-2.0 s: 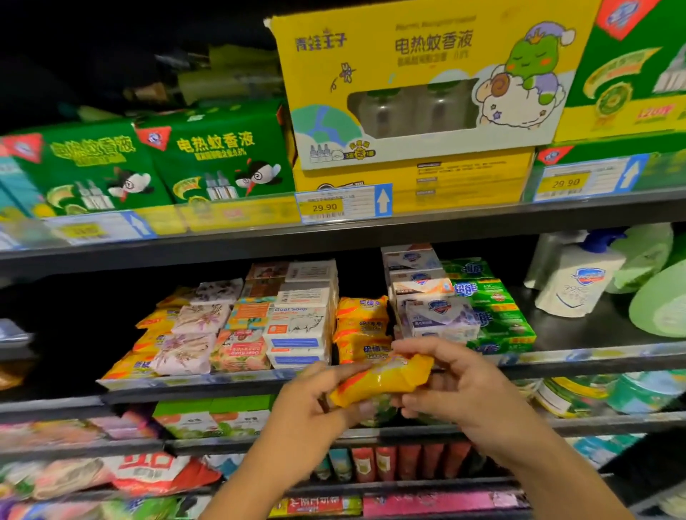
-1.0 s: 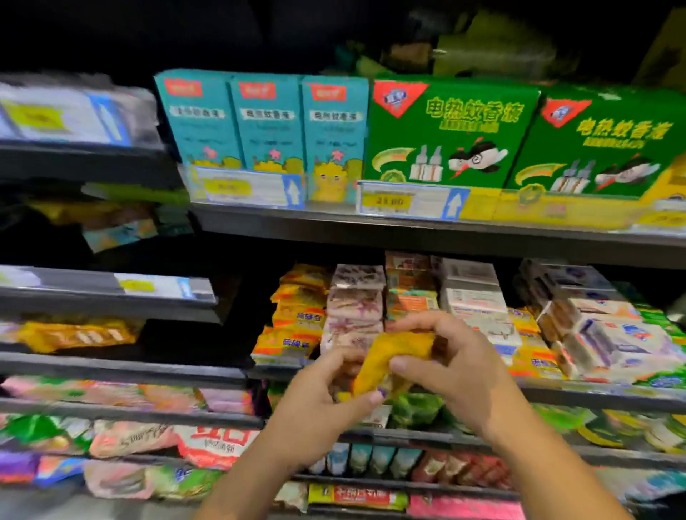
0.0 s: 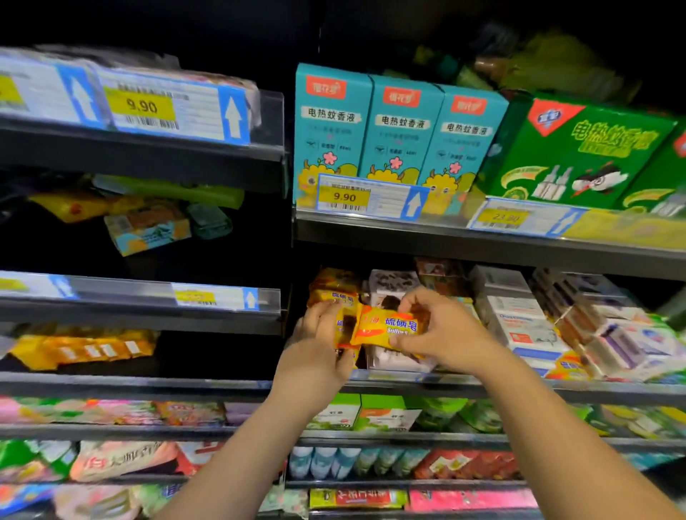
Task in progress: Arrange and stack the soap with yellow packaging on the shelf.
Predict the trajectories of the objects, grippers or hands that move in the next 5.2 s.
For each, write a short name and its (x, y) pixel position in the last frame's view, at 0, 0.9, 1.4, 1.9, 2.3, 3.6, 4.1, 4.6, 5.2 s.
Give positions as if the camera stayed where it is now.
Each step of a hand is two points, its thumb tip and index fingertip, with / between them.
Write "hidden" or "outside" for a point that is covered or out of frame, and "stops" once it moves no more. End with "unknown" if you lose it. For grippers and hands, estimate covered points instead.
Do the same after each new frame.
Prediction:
yellow sulfur soap packet: (386, 328) (330, 279) (336, 278) stops
yellow sulfur soap packet: (550, 324) (550, 324) (550, 324) (550, 324) (550, 324) (535, 318) (533, 316) (597, 300) (675, 369)
left hand: (356, 349)/(342, 301) (343, 361)/(340, 324) (349, 348)/(331, 315) (397, 330)/(382, 314) (555, 323)/(532, 294) unknown
right hand: (390, 346)/(401, 319) (340, 288)/(343, 278) (384, 286)/(388, 287) (488, 324)/(486, 302) (589, 339)/(568, 307) (553, 344)/(530, 312) (546, 336)/(530, 304) (602, 320)/(597, 296) outside/(665, 345)

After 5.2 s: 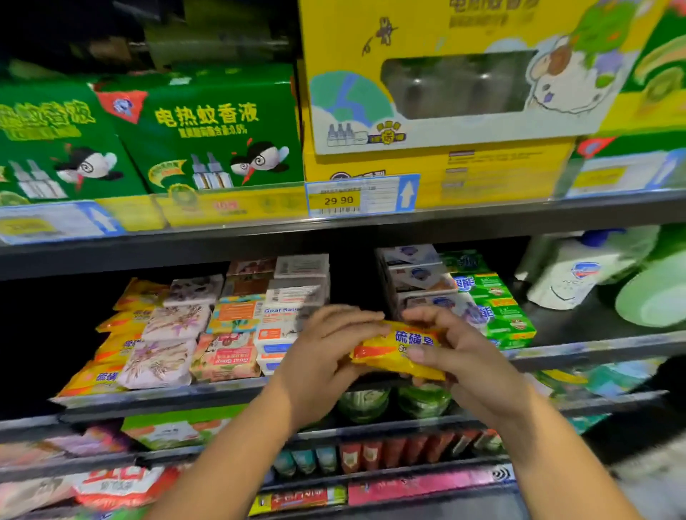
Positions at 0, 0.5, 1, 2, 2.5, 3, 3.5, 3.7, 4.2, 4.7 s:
yellow sulfur soap packet: (399, 348) (416, 360) (406, 367) (399, 347) (375, 359) (363, 359) (340, 374) (338, 367) (266, 353) (167, 311)
left hand: (376, 357)/(387, 321) (410, 377)/(397, 313) (403, 388)/(404, 355) (387, 355)/(384, 344) (390, 366)/(375, 320) (368, 388)/(355, 351) (322, 356)/(320, 363) (314, 365)/(315, 359) (217, 369)/(230, 352) (100, 378)/(109, 365)
right hand: (408, 356)/(401, 321) (435, 357)/(443, 324) (449, 419)/(425, 352) (422, 358)/(420, 340) (353, 398)/(355, 354) (354, 371)/(368, 311) (346, 347)/(341, 347) (366, 324)/(346, 337) (263, 380)/(266, 331) (148, 328)/(161, 297)

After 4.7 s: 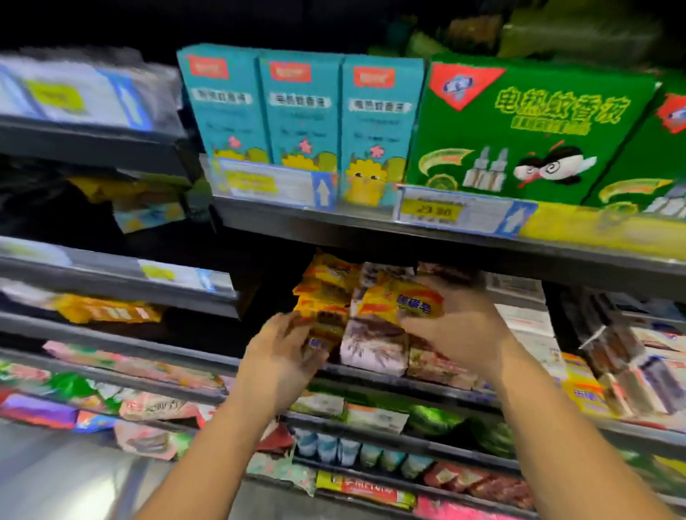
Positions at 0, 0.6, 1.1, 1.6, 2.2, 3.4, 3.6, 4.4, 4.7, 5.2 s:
yellow sulfur soap packet: (401, 301) (314, 289) (320, 291) stops
yellow sulfur soap packet: (577, 370) hidden hidden hidden (558, 366) (635, 365) (665, 383) outside outside outside
left hand: (324, 347)/(312, 333) (315, 349)/(304, 322) (312, 347)/(302, 331) (389, 324)/(389, 306) (565, 335)/(559, 307) (558, 334)/(559, 308) (559, 339)/(558, 311) outside outside (663, 506)/outside
right hand: (392, 316)/(399, 287) (318, 300)/(327, 282) (340, 288)/(351, 284) (491, 339)/(495, 328) (577, 361)/(569, 336) (632, 383)/(655, 363) (650, 402)/outside outside outside outside

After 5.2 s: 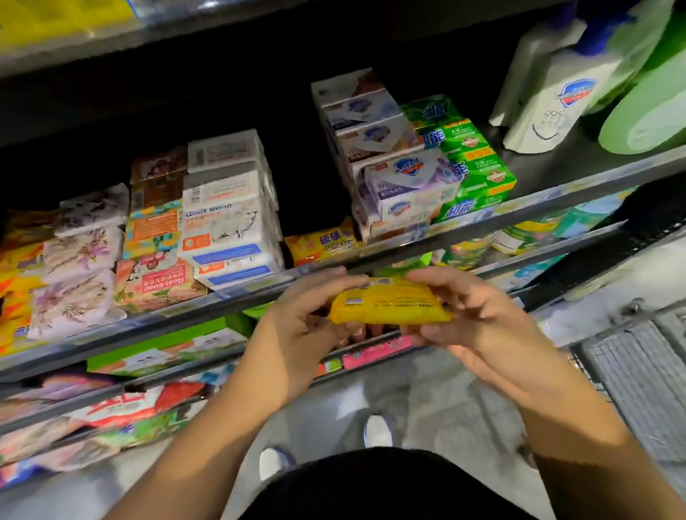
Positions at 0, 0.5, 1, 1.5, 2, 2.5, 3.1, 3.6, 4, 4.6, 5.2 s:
yellow sulfur soap packet: (388, 302) (314, 328) (205, 343) outside outside outside outside outside (4, 304) (11, 303) (11, 303)
left hand: (356, 320)/(372, 284) (277, 324)/(274, 286) (186, 383)/(184, 370) outside outside outside outside (25, 450)/(20, 382) outside (4, 380)/outside (206, 200)/(214, 173)
right hand: (424, 338)/(408, 281) (335, 315)/(323, 276) (212, 363)/(209, 325) outside outside outside outside outside outside (126, 260)/(126, 242) (324, 248)/(298, 220)

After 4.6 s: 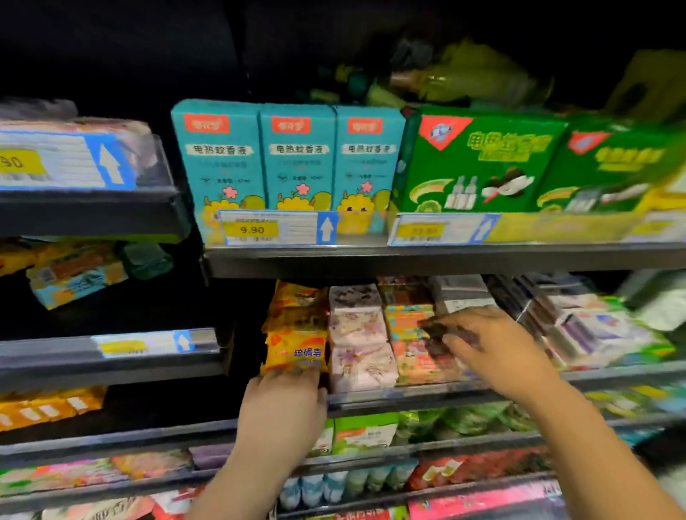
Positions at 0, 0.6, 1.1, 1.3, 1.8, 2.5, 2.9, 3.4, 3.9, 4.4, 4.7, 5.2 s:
yellow sulfur soap packet: (537, 365) (537, 365) (525, 362) (527, 361) (605, 337) (677, 373) outside outside outside outside outside (677, 368)
left hand: (312, 413)/(305, 409) (535, 315)/(516, 297) (510, 308)/(503, 289) (526, 308)/(502, 293) (516, 309)/(500, 300) (670, 374)/(641, 355) outside/(658, 305) (679, 372)/(660, 357) (682, 406)/outside outside/(663, 350) outside/(668, 338) outside/(681, 331)
right hand: (450, 339)/(442, 327) (555, 366)/(524, 340) (552, 360)/(528, 346) (552, 359)/(518, 335) (590, 348)/(594, 330) outside/(646, 364) outside/(677, 344) outside/(684, 353) outside outside (682, 382)/outside (663, 402)/(659, 355)

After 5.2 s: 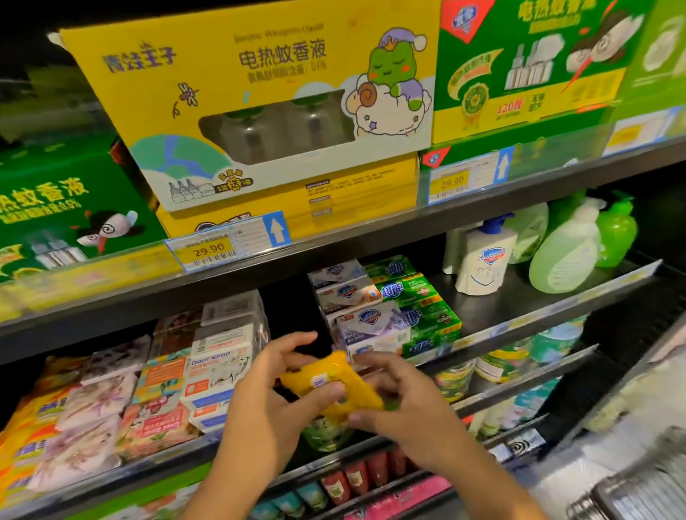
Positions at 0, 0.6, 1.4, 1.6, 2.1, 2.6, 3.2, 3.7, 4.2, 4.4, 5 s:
yellow sulfur soap packet: (43, 406) (43, 406) (43, 406) (43, 406) (43, 406) (43, 406) (43, 406) (43, 406) (44, 407) (40, 403) (54, 374)
yellow sulfur soap packet: (21, 445) (21, 445) (21, 445) (21, 445) (21, 445) (21, 445) (21, 445) (21, 445) (21, 445) (21, 445) outside
yellow sulfur soap packet: (332, 385) (321, 376) (280, 383) (273, 368) (287, 386) (284, 385) (275, 390) stops
left hand: (346, 398)/(324, 342) (308, 378)/(298, 350) (265, 374)/(278, 366) (262, 374)/(271, 333) (251, 346)/(244, 310) (245, 348)/(243, 312) (101, 420)/(114, 414) outside/(13, 425) (13, 456)/(38, 449) (4, 457)/(10, 439) outside
right hand: (347, 420)/(353, 362) (342, 362)/(342, 335) (290, 390)/(296, 366) (279, 381)/(283, 346) (301, 371)/(294, 370) (302, 366)/(284, 365) (198, 370)/(201, 377) (27, 434)/(41, 412) (43, 406)/(50, 382) (42, 412)/(49, 392) (58, 382)/(69, 383)

